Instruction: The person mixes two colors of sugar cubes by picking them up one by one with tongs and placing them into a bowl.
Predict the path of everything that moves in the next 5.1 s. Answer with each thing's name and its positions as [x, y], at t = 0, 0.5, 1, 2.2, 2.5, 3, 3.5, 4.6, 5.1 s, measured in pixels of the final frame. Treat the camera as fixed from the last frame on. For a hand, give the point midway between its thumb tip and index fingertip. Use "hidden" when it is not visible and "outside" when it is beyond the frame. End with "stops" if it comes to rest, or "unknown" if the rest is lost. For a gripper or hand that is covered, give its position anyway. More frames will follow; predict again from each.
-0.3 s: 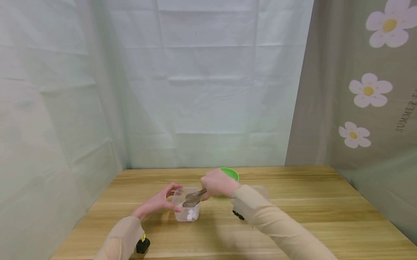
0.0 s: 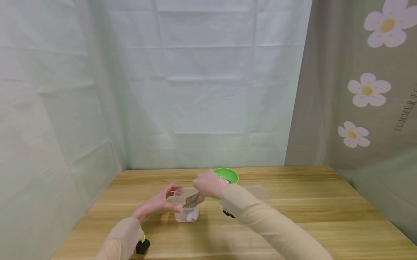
metal tongs: [193, 199] [192, 201] [192, 202] [199, 194] [203, 188] [222, 175] [234, 177] [232, 174] [224, 181]
right hand: [194, 198] [193, 199] [192, 198] [203, 200] [209, 195] [224, 182] [234, 182] [234, 184] [223, 189]

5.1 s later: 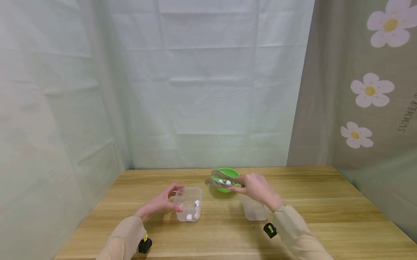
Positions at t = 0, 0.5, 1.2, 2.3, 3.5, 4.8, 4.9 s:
metal tongs: [225, 181] [214, 190] [208, 192] [195, 199] [194, 198] [220, 178] [224, 177]
white sugar cube: [190, 217] [190, 217] [190, 217] [190, 217] hidden [202, 181] [206, 179]
right hand: [225, 189] [213, 196] [212, 198] [198, 198] [195, 197] [219, 182] [222, 179]

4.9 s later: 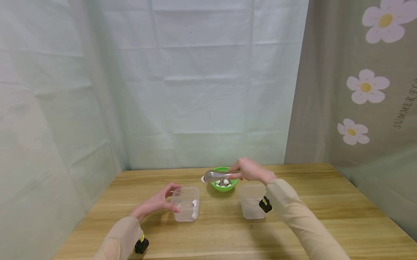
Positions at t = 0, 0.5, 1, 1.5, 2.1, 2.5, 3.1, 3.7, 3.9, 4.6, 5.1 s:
metal tongs: [221, 176] [232, 171] [235, 170] [229, 171] [207, 181] [195, 190] [191, 198] [191, 197] [192, 198] [193, 193] [198, 190]
white sugar cube: [203, 179] [217, 175] [221, 179] hidden hidden hidden hidden hidden hidden hidden hidden
white sugar cube: [195, 202] [195, 202] [195, 202] [195, 202] [195, 202] [195, 202] hidden hidden hidden hidden [184, 197]
right hand: [219, 179] [237, 173] [238, 175] [230, 175] [210, 185] [198, 187] [190, 191] [189, 193] [191, 191] [196, 191] [200, 192]

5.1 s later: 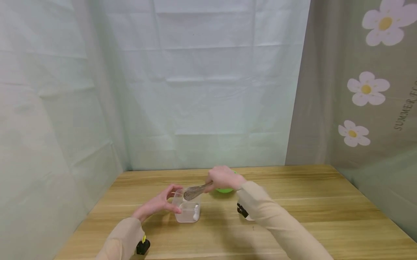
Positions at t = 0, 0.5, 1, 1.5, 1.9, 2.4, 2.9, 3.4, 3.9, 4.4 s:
metal tongs: [198, 191] [203, 187] [219, 177] [233, 170] [237, 172] [235, 171] [214, 183] [197, 191] [195, 196] [193, 199]
white sugar cube: [184, 198] [186, 194] [202, 181] [217, 173] [222, 177] hidden hidden hidden hidden hidden
right hand: [200, 193] [205, 192] [220, 181] [233, 175] [242, 176] [239, 174] [216, 185] [199, 189] [194, 191] [192, 191]

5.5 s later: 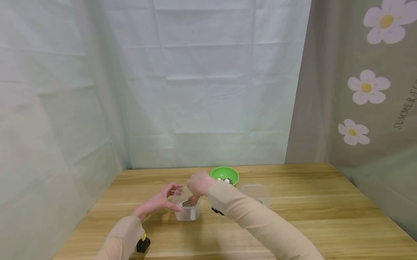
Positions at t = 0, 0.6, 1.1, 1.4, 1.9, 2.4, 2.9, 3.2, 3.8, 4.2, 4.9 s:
metal tongs: [192, 201] [191, 198] [195, 192] [197, 190] [207, 180] [235, 172] [239, 172] [238, 170] [217, 176] [204, 187] [195, 197]
white sugar cube: hidden hidden hidden hidden [194, 183] [221, 174] hidden hidden hidden hidden hidden
right hand: [189, 199] [194, 194] [199, 196] [198, 193] [209, 185] [233, 176] [243, 179] [242, 176] [221, 182] [208, 190] [197, 194]

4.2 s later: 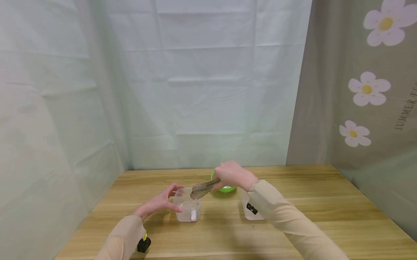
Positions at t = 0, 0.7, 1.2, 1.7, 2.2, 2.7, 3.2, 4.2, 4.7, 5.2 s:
metal tongs: [205, 188] [195, 198] [194, 200] [195, 197] [198, 191] [201, 188] [217, 177] [235, 170] [226, 174] [209, 184]
white sugar cube: [194, 212] [194, 212] [191, 209] [188, 205] [186, 202] [186, 197] [200, 183] hidden hidden hidden
right hand: [209, 190] [197, 194] [195, 196] [198, 194] [200, 194] [202, 191] [217, 183] [233, 176] [226, 178] [211, 188]

